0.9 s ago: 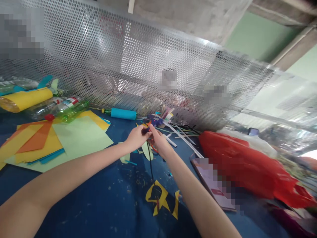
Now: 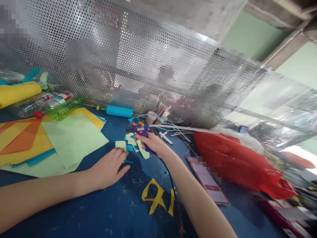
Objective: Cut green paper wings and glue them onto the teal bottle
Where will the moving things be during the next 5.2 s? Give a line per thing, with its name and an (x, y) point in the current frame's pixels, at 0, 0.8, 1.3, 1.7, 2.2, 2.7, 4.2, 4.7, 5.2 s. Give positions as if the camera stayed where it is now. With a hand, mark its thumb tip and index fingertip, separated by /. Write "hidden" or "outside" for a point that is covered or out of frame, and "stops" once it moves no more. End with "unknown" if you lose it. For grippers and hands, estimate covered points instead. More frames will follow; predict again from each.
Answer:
purple hot glue gun: (141, 131) (132, 139) (132, 140) (129, 140) (133, 140) (130, 140) (149, 131) (150, 135) (150, 135)
left hand: (129, 167)/(130, 155) (130, 170)/(128, 159) (130, 170)/(129, 160) (129, 170)/(129, 160) (130, 171)/(128, 160) (129, 171)/(128, 160) (129, 168)/(129, 159) (126, 162)/(127, 162) (127, 157)/(125, 161)
right hand: (135, 135)/(135, 141) (128, 144)/(133, 151) (128, 145)/(135, 152) (126, 147)/(130, 151) (130, 147)/(136, 151) (126, 147)/(131, 152) (146, 128)/(142, 138) (146, 132)/(147, 139) (144, 138)/(149, 146)

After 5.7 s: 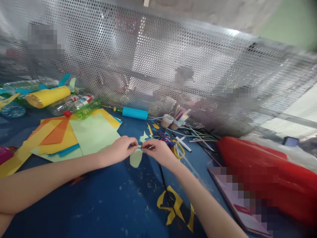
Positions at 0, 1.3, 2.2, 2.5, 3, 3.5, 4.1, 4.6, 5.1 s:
left hand: (137, 146)/(139, 147) (134, 151)/(133, 140) (134, 152)/(134, 143) (134, 152)/(134, 144) (135, 152)/(135, 146) (135, 152)/(135, 146) (135, 152)/(135, 146) (135, 149)/(136, 140) (136, 142)/(136, 141)
right hand: (144, 149)/(142, 149) (145, 144)/(143, 144) (144, 148)/(141, 148) (144, 148)/(141, 149) (144, 148)/(140, 148) (144, 149)/(142, 149) (144, 147)/(141, 146) (144, 147)/(142, 147) (140, 146)/(140, 142)

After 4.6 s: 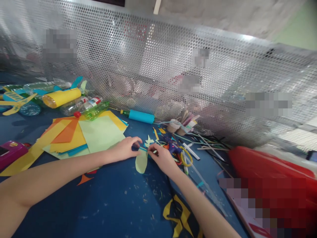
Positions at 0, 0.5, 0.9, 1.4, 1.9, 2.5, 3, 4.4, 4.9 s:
left hand: (142, 153)/(143, 144) (143, 146)/(143, 145) (142, 146)/(143, 145) (143, 146)/(143, 146) (142, 147)/(143, 144) (142, 147)/(143, 146) (141, 147)/(142, 146) (141, 149)/(143, 149) (141, 146)/(141, 145)
right hand: (150, 152)/(148, 152) (146, 150)/(147, 147) (147, 148)/(148, 147) (147, 148)/(147, 147) (147, 149)/(145, 146) stops

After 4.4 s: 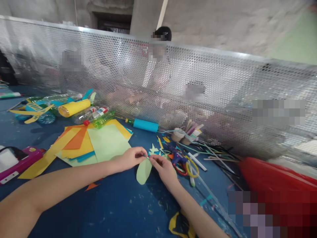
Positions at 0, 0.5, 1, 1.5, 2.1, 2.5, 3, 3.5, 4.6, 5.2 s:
light green paper wing: (144, 171) (142, 167) (143, 168) (145, 168) (145, 170) (145, 167) (144, 170) (147, 166) (158, 161) (156, 161)
left hand: (146, 157)/(148, 157) (146, 154)/(146, 153) (147, 154)/(146, 154) (146, 153)/(146, 153) (146, 156)/(148, 156) (146, 154)/(147, 154) (147, 156)/(147, 155) (147, 153)/(147, 152) (151, 153)/(153, 154) (150, 147)/(152, 146)
right hand: (150, 158)/(148, 159) (151, 158)/(148, 156) (152, 159)/(149, 157) (153, 156)/(150, 154) (150, 158)/(148, 158) (153, 158)/(149, 154) (151, 159)/(149, 158) (156, 155)/(153, 155) (159, 150)/(159, 146) (162, 148)/(160, 149)

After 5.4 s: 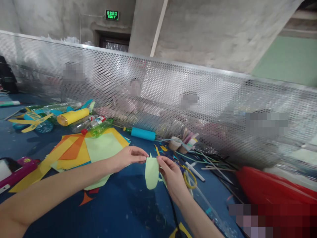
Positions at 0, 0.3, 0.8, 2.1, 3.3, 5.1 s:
light green paper wing: (152, 173) (152, 175) (146, 171) (147, 171) (143, 195) (143, 195)
green bottle wrapped in teal paper: (141, 134) (141, 134) (141, 134) (141, 134) (141, 134) (145, 154)
left hand: (148, 159)/(149, 157) (148, 160)/(149, 159) (147, 157)/(147, 156) (147, 155)/(147, 161) (130, 138)/(132, 131) (128, 157)/(133, 142)
right hand: (158, 158)/(156, 159) (157, 159)/(155, 161) (155, 162)/(155, 160) (155, 162)/(153, 161) (153, 164)/(153, 162) (164, 158)/(166, 150)

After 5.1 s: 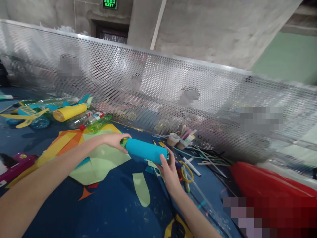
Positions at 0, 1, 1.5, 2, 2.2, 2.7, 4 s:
purple hot glue gun: (177, 165) (172, 162) (171, 160) (170, 146) (158, 149) (145, 160) (142, 161)
green bottle wrapped in teal paper: (144, 150) (126, 156) (127, 154) (124, 142) stops
left hand: (127, 153)/(132, 138) (132, 166)/(136, 149) (131, 161)/(134, 147) (132, 133)/(131, 135) (131, 127)/(131, 134) (132, 127)/(134, 136) (133, 129)/(134, 138)
right hand: (162, 154)/(165, 146) (160, 156)/(160, 161) (165, 162)/(172, 176) (166, 155)/(166, 153) (155, 156)/(153, 158) (141, 167)/(141, 173) (139, 170)/(142, 177)

